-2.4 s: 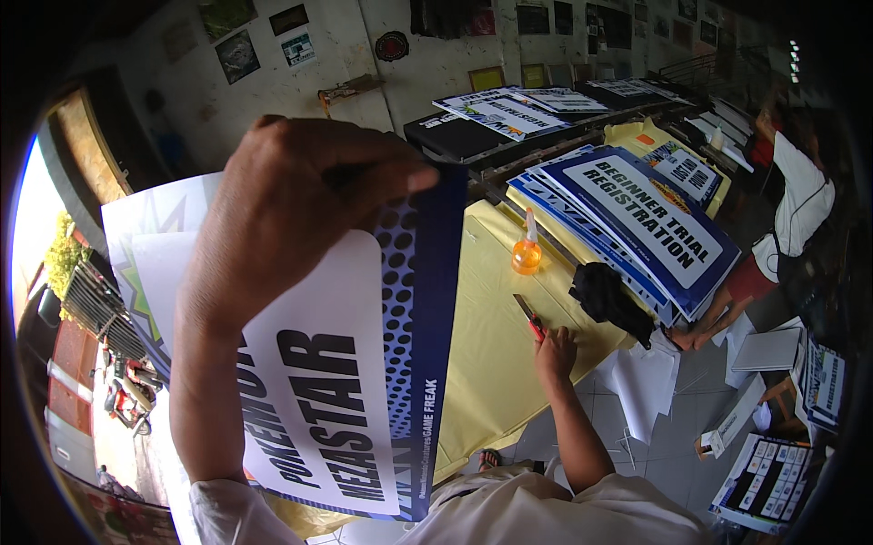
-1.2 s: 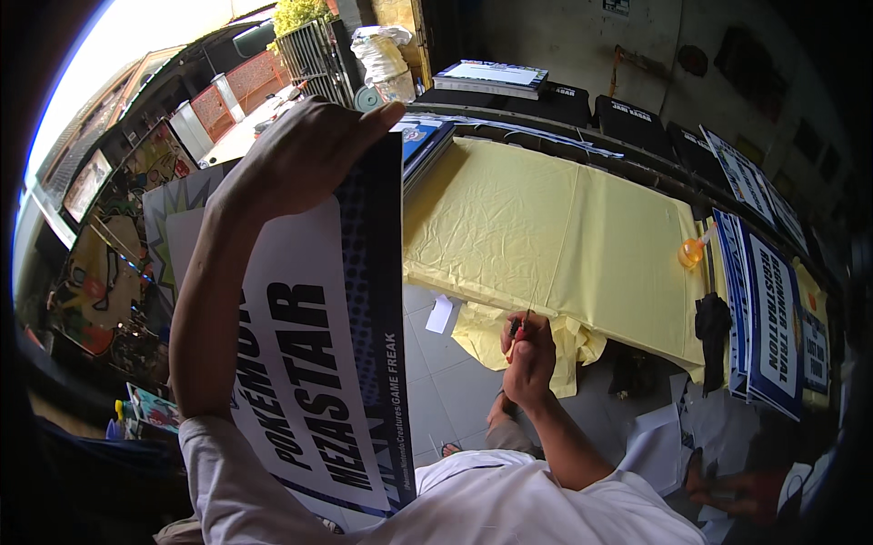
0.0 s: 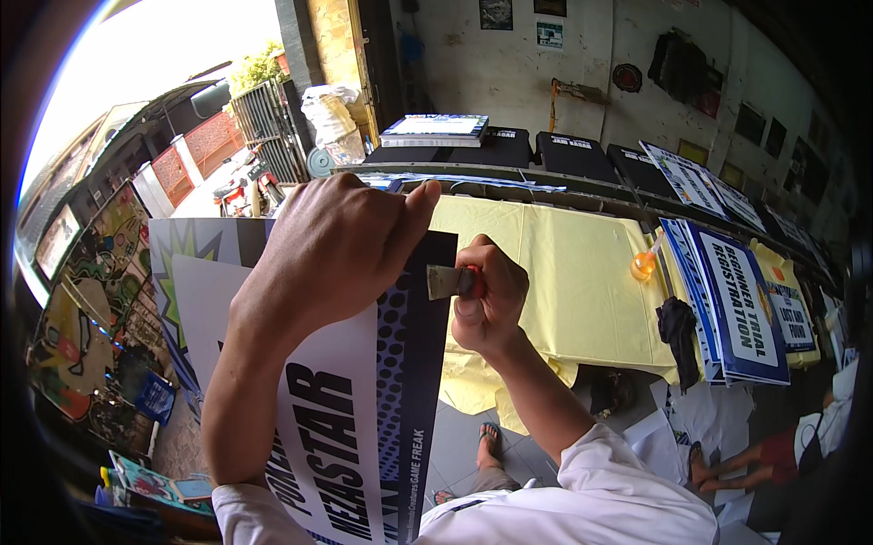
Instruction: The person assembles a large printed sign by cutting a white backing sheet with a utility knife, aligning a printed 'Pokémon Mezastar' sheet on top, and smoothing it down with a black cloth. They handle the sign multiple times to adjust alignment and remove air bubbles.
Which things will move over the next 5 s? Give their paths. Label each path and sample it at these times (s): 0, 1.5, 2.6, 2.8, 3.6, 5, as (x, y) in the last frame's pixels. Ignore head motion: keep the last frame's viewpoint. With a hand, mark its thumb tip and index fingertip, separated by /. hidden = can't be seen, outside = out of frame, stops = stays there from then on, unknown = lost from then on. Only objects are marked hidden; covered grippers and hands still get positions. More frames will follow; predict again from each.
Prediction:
Pokémon Mezastar sign board: (303, 375) (293, 375) (288, 369) (288, 368) (284, 371) (280, 372)
red utility knife: (464, 281) (453, 276) (443, 280) (442, 277) (437, 282) (438, 273)
left hand: (391, 210)/(399, 199) (382, 209)/(377, 215) (374, 215)/(386, 207) (376, 214)/(382, 210) (367, 218)/(381, 206) (399, 208)/(350, 252)
right hand: (440, 285)/(453, 270) (433, 286)/(443, 266) (428, 294)/(436, 268) (427, 293)/(434, 267) (421, 297)/(432, 273) (420, 281)/(431, 267)

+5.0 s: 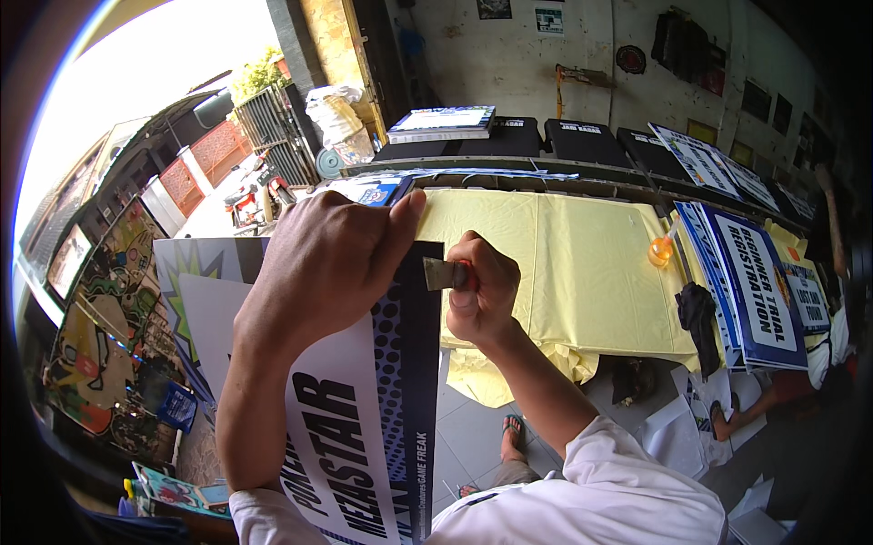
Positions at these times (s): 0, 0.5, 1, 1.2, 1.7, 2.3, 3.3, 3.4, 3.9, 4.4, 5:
red utility knife: (457, 274) (455, 271) (461, 266) (467, 261) (454, 283) (449, 283) (450, 282) (452, 279) (449, 275) (450, 274) (439, 275)
left hand: (413, 210)/(365, 258) (416, 210)/(365, 260) (420, 214)/(369, 261) (399, 219)/(379, 237) (392, 227)/(385, 227) (413, 216)/(366, 261) (415, 219)/(365, 263) (416, 220)/(364, 263) (409, 218)/(359, 265) (405, 215)/(356, 266) (402, 221)/(361, 260)
right hand: (439, 284)/(450, 268) (439, 282)/(449, 266) (446, 275)/(452, 261) (458, 276)/(458, 264) (440, 297)/(446, 273) (436, 297)/(444, 274) (441, 296)/(446, 273) (440, 294)/(447, 271) (435, 288)/(444, 270) stops

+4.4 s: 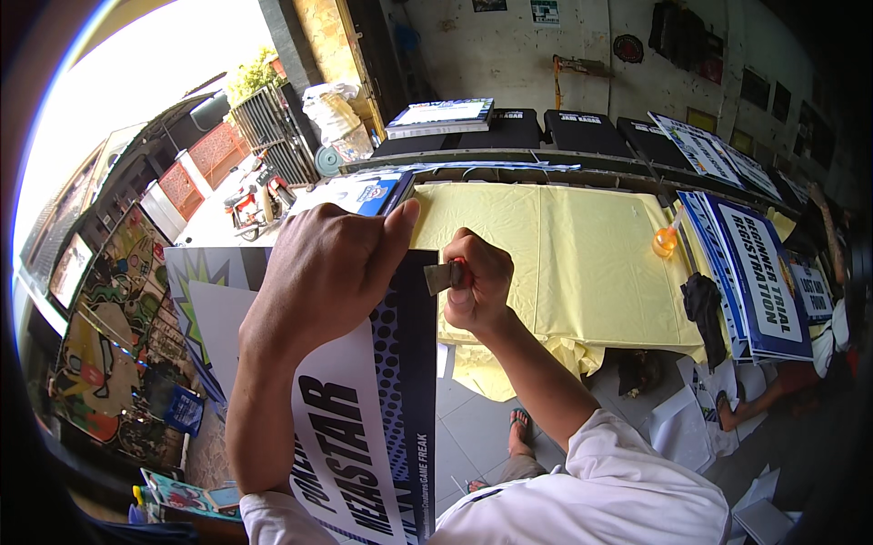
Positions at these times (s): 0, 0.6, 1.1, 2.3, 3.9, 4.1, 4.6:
Pokémon Mezastar sign board: (304, 388) (304, 386) (303, 387) (308, 393) (256, 323) (271, 285) (292, 264)
red utility knife: (456, 274) (444, 275) (446, 272) (455, 247) (609, 284) (612, 283) (623, 274)
left hand: (408, 215)/(358, 269) (405, 221)/(364, 263) (403, 219)/(360, 265) (408, 222)/(359, 274) (133, 182)/(138, 146) (145, 144)/(150, 116) (185, 111)/(189, 92)
right hand: (440, 285)/(449, 266) (438, 289)/(441, 264) (432, 283)/(441, 267) (452, 247)/(451, 250) (603, 292)/(616, 286) (608, 291)/(618, 285) (601, 268)/(615, 260)

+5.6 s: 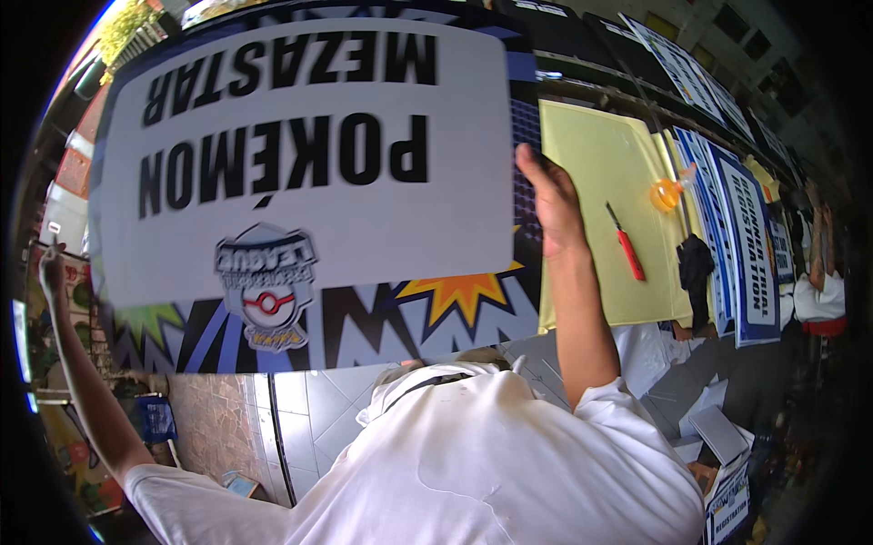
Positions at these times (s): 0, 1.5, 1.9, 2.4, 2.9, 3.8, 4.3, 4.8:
Pokémon Mezastar sign board: (293, 170) (251, 111) (264, 101) (258, 118) (236, 134) (219, 155) (244, 144) (209, 196)
left hand: (71, 240)/(65, 233) (236, 272)/(236, 270) (253, 272)/(258, 270) (216, 274)/(227, 267) (142, 271)/(151, 263) (108, 306)/(118, 293) (212, 401)/(224, 405) (354, 412)/(363, 417)
right hand: (522, 145)/(501, 146) (425, 125)/(430, 124) (443, 128)/(458, 127) (453, 128)/(454, 131) (449, 123)/(455, 131) (454, 102)/(454, 115) (419, 103)/(412, 111) (327, 142)/(327, 155)

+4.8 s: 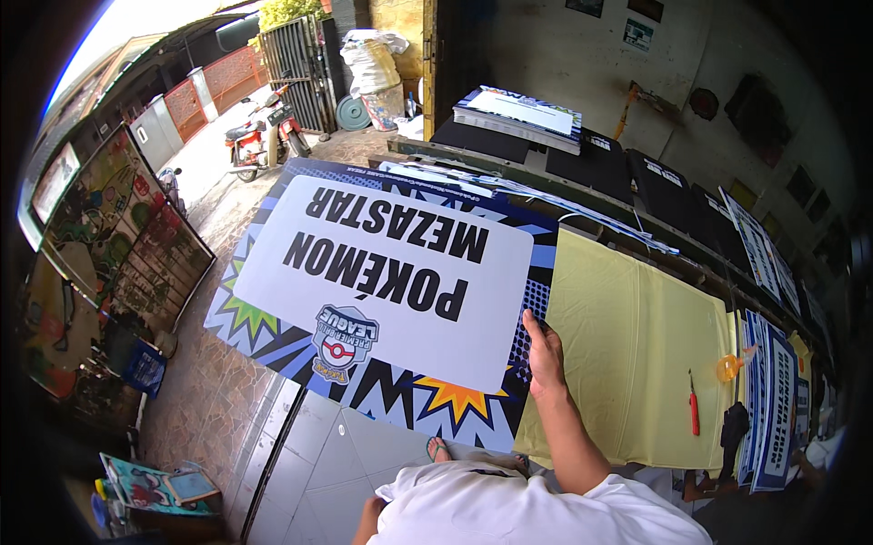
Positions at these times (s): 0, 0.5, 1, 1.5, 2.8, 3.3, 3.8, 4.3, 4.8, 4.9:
Pokémon Mezastar sign board: (375, 279) (400, 283) (522, 164) (403, 293) (379, 302) (378, 300) (384, 304) (373, 297) (367, 292) (368, 290)
blue and white TCG Master check-in sign: (327, 358) (327, 358) (327, 358) (327, 358) (327, 358) (327, 358) (327, 358) (496, 247) (497, 241) (498, 239)
left hand: (385, 494)/(390, 500) (395, 491)/(397, 497) (251, 471)/(256, 465) (210, 416)/(252, 392) (314, 401)/(307, 401) (321, 398)/(312, 403) (194, 288)/(183, 284) (313, 217)/(319, 247) (265, 255)/(281, 281) (261, 268)/(284, 296)
right hand: (528, 312)/(514, 314) (543, 301)/(526, 304) (655, 229)/(638, 228) (538, 202)/(524, 206) (414, 190)/(437, 190) (423, 191)/(443, 188) (523, 248)/(540, 246) (485, 278)/(493, 285) (475, 347)/(485, 342) (453, 365)/(468, 355)

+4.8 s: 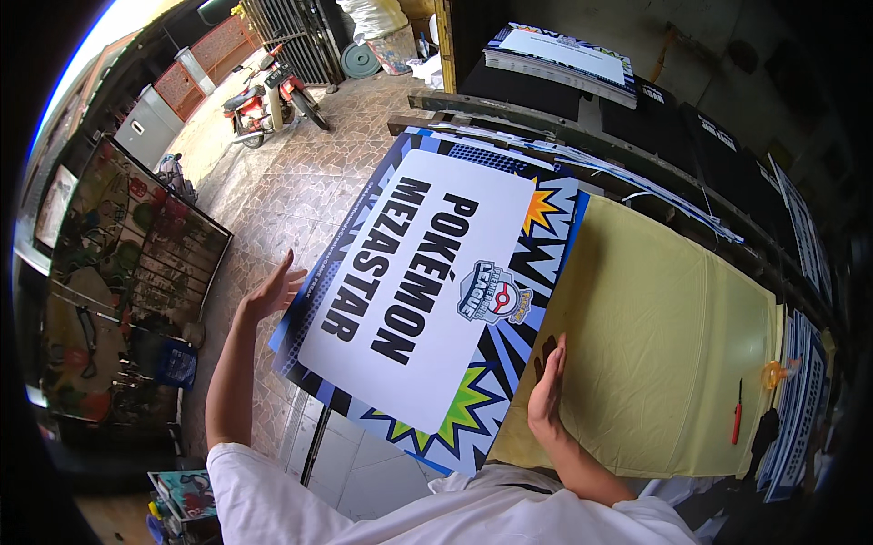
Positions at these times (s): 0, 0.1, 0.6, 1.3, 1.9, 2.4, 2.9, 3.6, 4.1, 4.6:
black cloth: (765, 435) (765, 435) (765, 435) (765, 435) (765, 435) (769, 427) (809, 406) (433, 246) (436, 236) (451, 233)
left hand: (292, 247)/(316, 269) (291, 265)/(321, 288) (248, 276)/(272, 285) (294, 283)/(277, 264) (311, 304)/(284, 279) (330, 321)/(316, 303) (377, 302)/(373, 286) (449, 316)/(422, 266) unknown
right hand: (560, 348)/(562, 332) (536, 370)/(545, 349) (592, 325)/(590, 309) (610, 294)/(640, 273) (747, 433)/(761, 441) (762, 435)/(766, 438) unknown

